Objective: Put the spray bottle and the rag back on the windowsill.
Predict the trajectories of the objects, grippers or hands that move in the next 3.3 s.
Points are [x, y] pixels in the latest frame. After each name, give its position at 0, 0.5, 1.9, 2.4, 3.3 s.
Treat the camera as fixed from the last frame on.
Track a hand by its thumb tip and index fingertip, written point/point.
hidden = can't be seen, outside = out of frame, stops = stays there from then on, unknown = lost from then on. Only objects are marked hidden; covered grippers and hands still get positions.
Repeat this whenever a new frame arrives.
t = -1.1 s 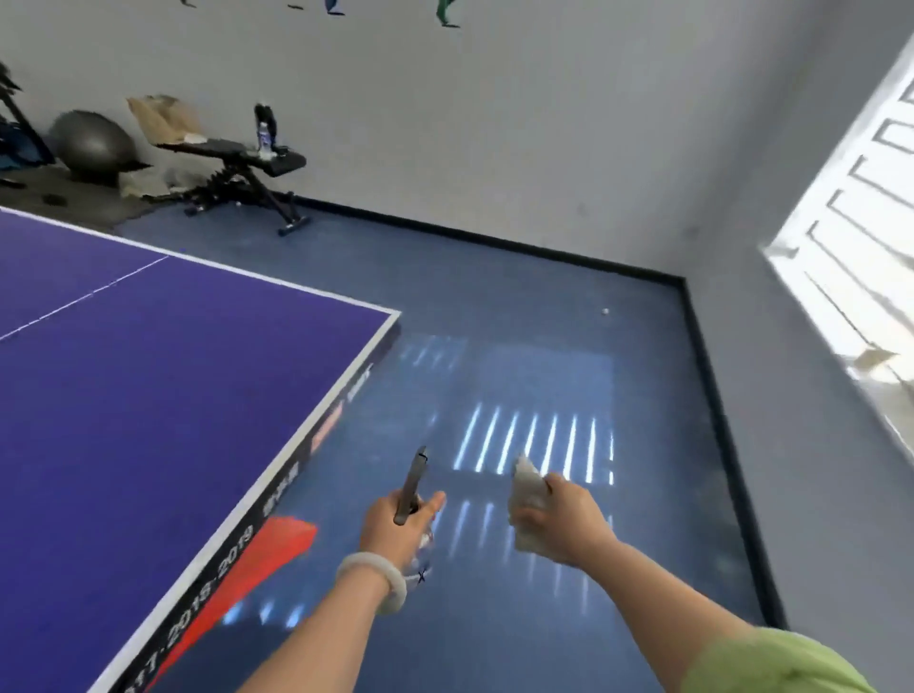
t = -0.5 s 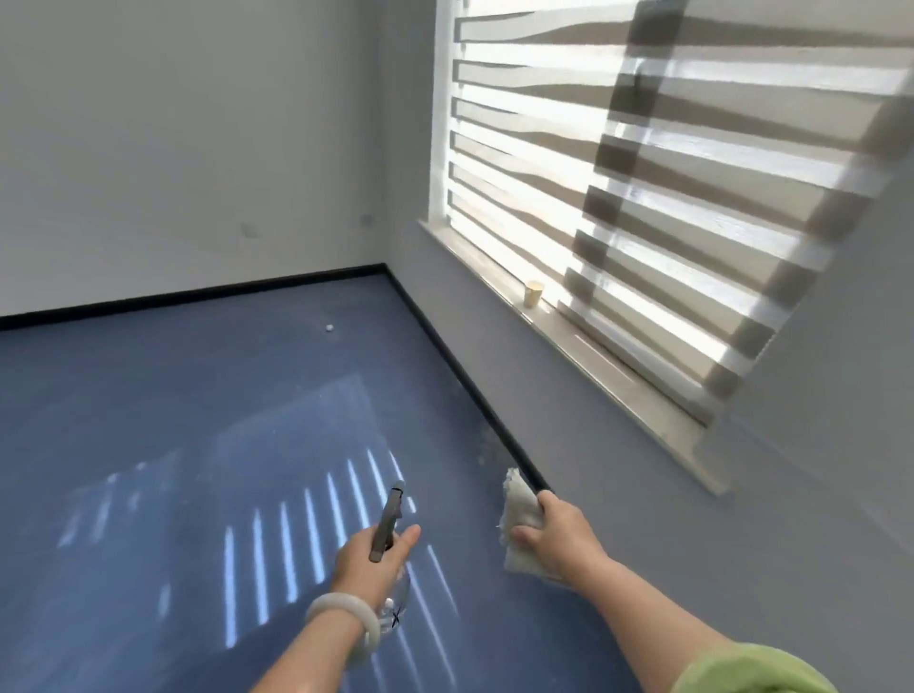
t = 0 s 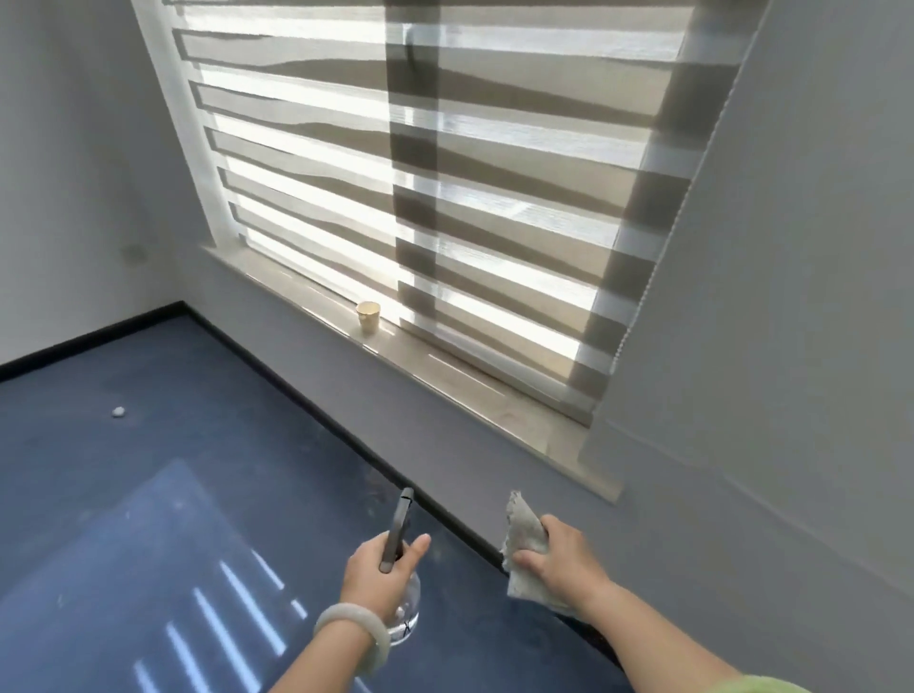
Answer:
clear spray bottle with dark nozzle: [400, 574] [452, 440] [502, 391] [507, 388] [527, 398]
grey rag: [527, 553] [546, 449] [550, 427] stops
left hand: [424, 540]/[405, 572] [475, 425]/[457, 444] [522, 386]/[510, 392] [523, 394]/[513, 391] [520, 403]/[521, 388]
right hand: [514, 557]/[537, 551] [533, 446]/[549, 441] [540, 434]/[545, 431] [554, 441]/[566, 424] [552, 432]/[570, 419]

